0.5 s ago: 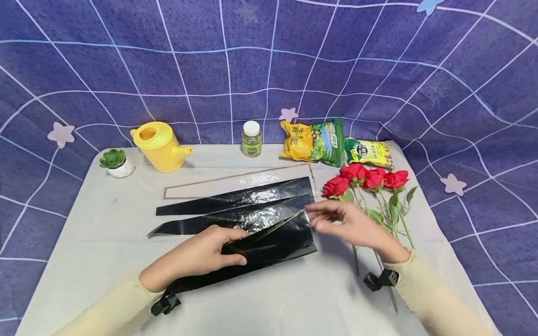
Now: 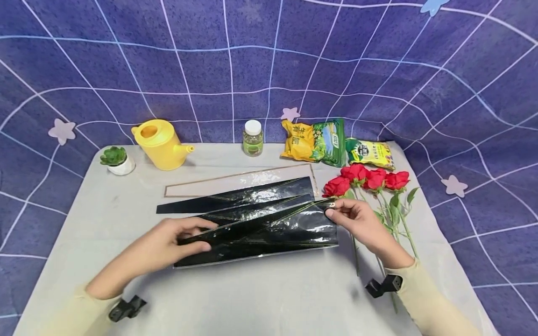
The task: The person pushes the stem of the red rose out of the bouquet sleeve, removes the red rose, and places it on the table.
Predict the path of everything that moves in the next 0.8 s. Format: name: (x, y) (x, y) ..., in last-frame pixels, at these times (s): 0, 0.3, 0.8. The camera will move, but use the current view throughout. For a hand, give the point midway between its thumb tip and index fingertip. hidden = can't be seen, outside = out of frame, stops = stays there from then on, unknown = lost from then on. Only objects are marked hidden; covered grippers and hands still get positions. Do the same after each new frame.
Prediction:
black glossy bouquet sleeve: (262, 236) (257, 235) (250, 238)
left hand: (207, 237) (173, 236) (165, 238)
right hand: (323, 215) (323, 216) (310, 224)

